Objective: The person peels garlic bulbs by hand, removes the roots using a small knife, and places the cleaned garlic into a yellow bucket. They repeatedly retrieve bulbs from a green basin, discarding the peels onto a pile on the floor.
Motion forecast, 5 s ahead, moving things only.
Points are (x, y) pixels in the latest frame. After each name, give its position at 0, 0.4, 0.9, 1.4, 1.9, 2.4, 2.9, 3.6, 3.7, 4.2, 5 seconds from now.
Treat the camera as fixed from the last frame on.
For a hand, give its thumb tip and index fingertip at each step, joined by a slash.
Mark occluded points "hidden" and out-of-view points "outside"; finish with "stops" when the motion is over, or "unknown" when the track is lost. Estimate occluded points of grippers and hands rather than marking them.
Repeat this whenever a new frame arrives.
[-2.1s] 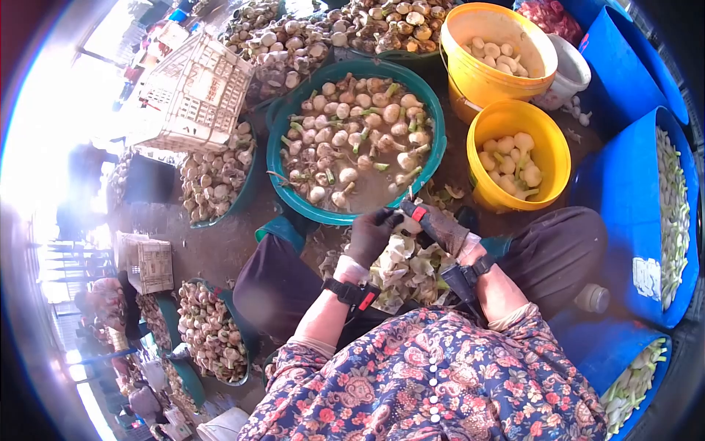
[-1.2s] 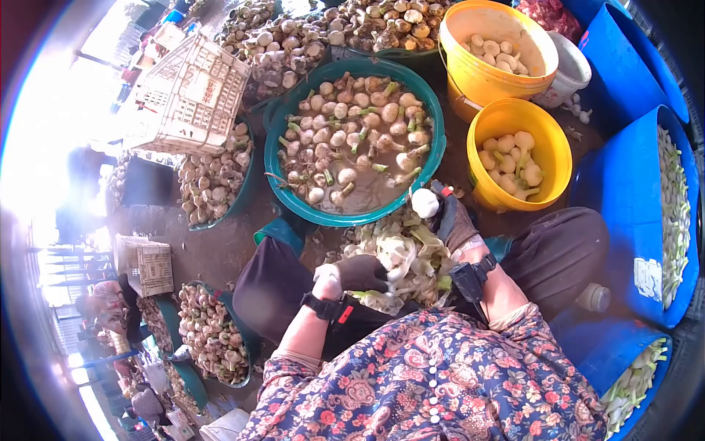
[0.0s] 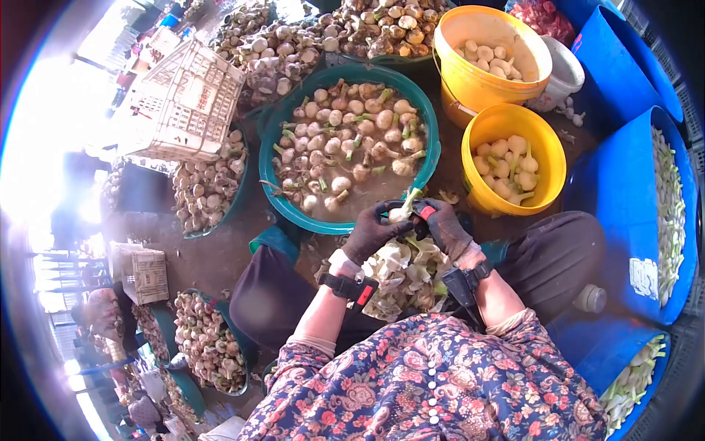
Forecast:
small knife: (421, 208) (420, 203) (416, 220) (419, 210) (435, 198) (514, 143) (442, 184) (434, 215) (435, 209) (417, 230) (420, 224)
garlic bulb: (399, 215) (408, 223) (398, 223) (402, 221) (417, 207) (498, 32) hidden hidden hidden hidden hidden
garlic bulb: hidden hidden hidden hidden hidden hidden (410, 199) (423, 214) (410, 232) (398, 235) (413, 239)
left hand: (411, 225)/(406, 206) (403, 227)/(391, 201) (394, 233)/(393, 219) (385, 238)/(387, 233) (411, 236)/(397, 226) (405, 184)/(390, 168) (438, 168)/(440, 158) (420, 241)/(433, 225) (416, 241)/(421, 222) (412, 253)/(403, 221) (398, 235)/(397, 230)
right hand: (416, 200)/(412, 215) (406, 227)/(401, 210) (409, 214)/(392, 208) (412, 207)/(409, 206) (431, 194)/(417, 200) (502, 122)/(477, 126) (445, 180)/(452, 181) (431, 208)/(431, 202) (426, 207)/(418, 212) (410, 225)/(414, 227) (413, 220)/(403, 226)

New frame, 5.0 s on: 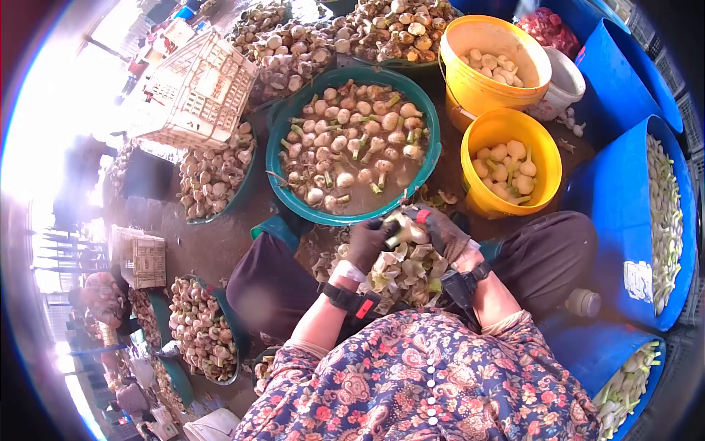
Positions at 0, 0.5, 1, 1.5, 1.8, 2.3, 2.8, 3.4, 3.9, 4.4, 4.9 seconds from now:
small knife: (416, 214) (405, 225) (427, 197) (436, 201) (432, 202) (424, 203) stops
garlic bulb: (410, 228) (386, 218) (411, 209) (417, 208) (414, 215) (410, 222) (412, 222) (414, 215) (405, 207) stops
left hand: (395, 224)/(395, 220) (374, 218)/(378, 217) (393, 259)/(383, 228) (385, 245)/(380, 247) (395, 225)/(393, 227) (406, 228)/(397, 213) (403, 223)/(396, 220) (413, 252)/(412, 250) (398, 228)/(386, 210) (393, 220)/(389, 213) (382, 217)/(373, 206)
right hand: (410, 209)/(401, 215) (400, 215)/(400, 205) (425, 189)/(420, 200) (431, 193)/(414, 201) (424, 198)/(410, 204) (403, 227)/(403, 213) (401, 229)/(401, 221) (407, 230)/(401, 222) (408, 213)/(406, 209) (420, 197)/(415, 215) (422, 200)/(413, 212)

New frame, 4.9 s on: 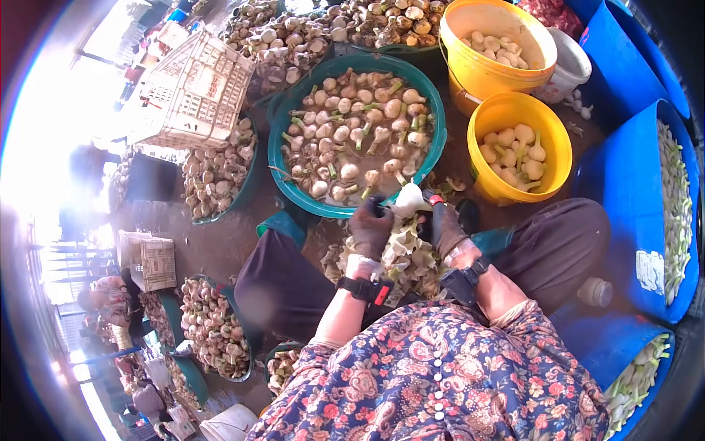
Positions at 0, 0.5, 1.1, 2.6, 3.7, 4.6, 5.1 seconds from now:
small knife: (432, 197) (507, 159) (423, 197) (403, 234) (419, 189) (415, 209) (404, 229)
garlic bulb: (410, 198) (526, 110) hidden hidden hidden hidden hidden
garlic bulb: hidden hidden (399, 198) (386, 211) hidden hidden hidden
garlic bulb: hidden hidden hidden hidden (405, 194) (412, 220) (389, 205)
left hand: (389, 209)/(379, 197) (375, 188)/(361, 186) (410, 208)/(399, 187) (379, 214)/(382, 209) (419, 201)/(410, 181) (401, 220)/(401, 209) (382, 222)/(377, 199)
right hand: (429, 190)/(420, 202) (495, 145)/(453, 147) (412, 194)/(403, 211) (395, 225)/(392, 202) (413, 181)/(421, 190) (409, 208)/(410, 219) (399, 220)/(394, 203)

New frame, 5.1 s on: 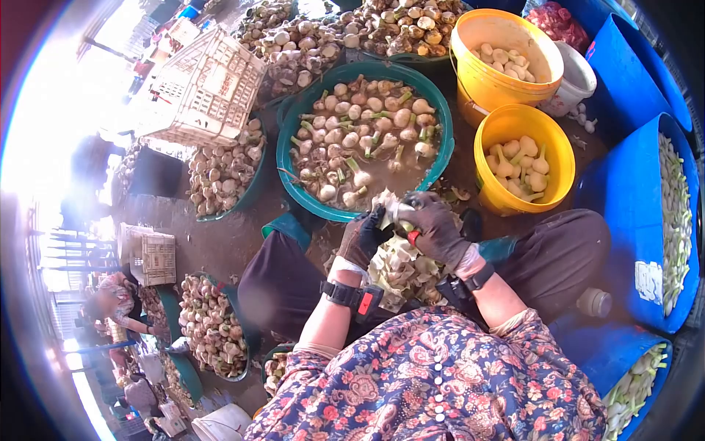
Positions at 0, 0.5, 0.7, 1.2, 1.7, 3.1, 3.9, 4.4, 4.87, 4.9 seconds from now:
small knife: (411, 234) (441, 196) (423, 207) (428, 209) (428, 212) (426, 215) (425, 199) (437, 202) (423, 210) (424, 211)
garlic bulb: (397, 211) (415, 195) (401, 200) (407, 202) (405, 206) (402, 207) hidden hidden hidden hidden
garlic bulb: hidden hidden hidden hidden hidden hidden (410, 207) (419, 214) (419, 224) (420, 224)
left hand: (389, 227)/(385, 204) (394, 249)/(389, 231) (405, 211)/(396, 196) (395, 210)/(389, 201) (384, 206)/(379, 202) (367, 216)/(356, 209) (423, 220)/(413, 195) (425, 223)/(412, 194) (407, 218)/(408, 214) (405, 218)/(406, 213)
right hand: (407, 225)/(403, 208) (435, 189)/(428, 190) (419, 200)/(416, 200) (421, 203)/(421, 203) (418, 209)/(418, 205) (415, 232)/(412, 222) (417, 193)/(423, 202) (433, 190)/(412, 207) (416, 203)/(410, 213) (417, 204)/(408, 210)

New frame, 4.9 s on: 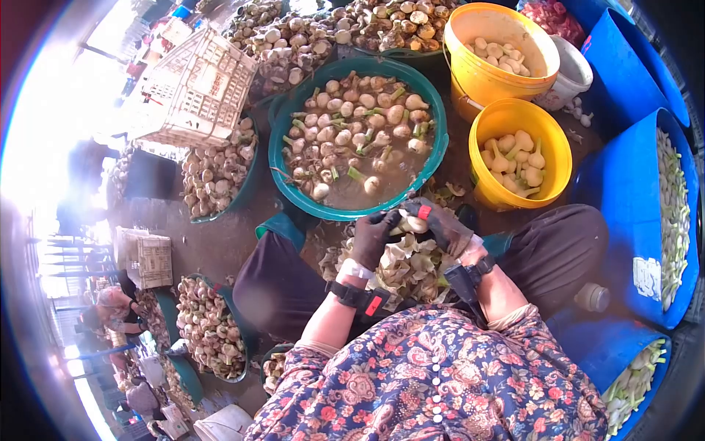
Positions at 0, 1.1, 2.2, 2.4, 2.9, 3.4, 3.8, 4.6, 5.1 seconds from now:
small knife: (419, 209) (422, 200) (457, 176) (428, 185) (445, 180) (450, 176) (420, 202) (434, 192) (419, 217)
garlic bulb: (414, 223) (406, 212) (527, 128) hidden hidden hidden hidden hidden hidden
garlic bulb: (371, 184) (371, 184) (371, 184) (371, 184) (393, 164) (415, 145) (397, 198) (418, 210) (399, 217)
left hand: (399, 217)/(400, 211) (398, 213)/(395, 200) (395, 185)/(385, 183) (392, 186)/(386, 184) (418, 160)/(414, 161) (427, 166)/(418, 159) (413, 219)/(398, 190) (411, 219)/(397, 192) (386, 215)/(383, 206)
right hand: (411, 202)/(402, 208) (417, 191)/(413, 199) (458, 163)/(434, 177) (424, 174)/(420, 190) (443, 168)/(429, 184) (445, 167)/(445, 183) (412, 192)/(417, 203) (429, 188)/(411, 196) (410, 215)/(400, 200)

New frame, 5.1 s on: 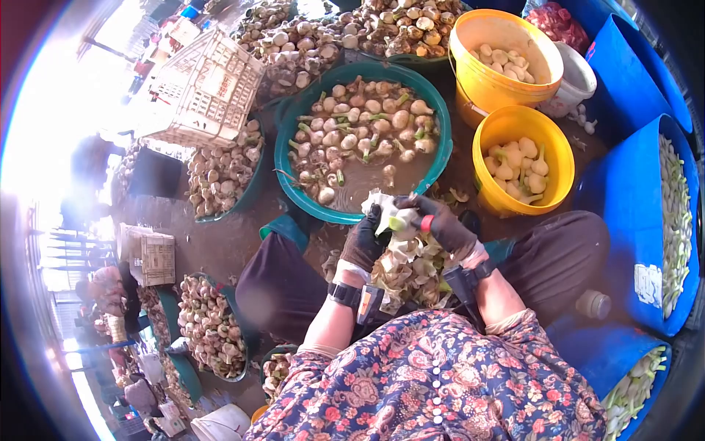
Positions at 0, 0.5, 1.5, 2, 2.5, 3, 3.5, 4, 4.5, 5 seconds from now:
small knife: (422, 222) (450, 190) (422, 199) (422, 211) (424, 210) (417, 213) (407, 233) (455, 184) (473, 174) (428, 198)
garlic bulb: (401, 220) (429, 210) hidden hidden hidden hidden hidden hidden hidden hidden
garlic bulb: hidden hidden (356, 194) (396, 217) (398, 219) (411, 225) (393, 207) (436, 197) (533, 134) hidden
left hand: (389, 219)/(387, 210) (361, 245)/(365, 240) (366, 196)/(354, 198) (411, 236)/(397, 211) (395, 227)/(399, 215) (404, 225)/(400, 206) (383, 216)/(385, 211) (382, 290)/(379, 278) (402, 194)/(392, 192) (419, 219)/(409, 199)
right hand: (413, 219)/(403, 205) (448, 182)/(433, 194) (418, 191)/(411, 204) (413, 204)/(414, 220) (418, 200)/(412, 219) (409, 205)/(406, 210) (407, 227)/(396, 205) (451, 177)/(443, 191) (474, 160)/(441, 171) (422, 188)/(409, 206)

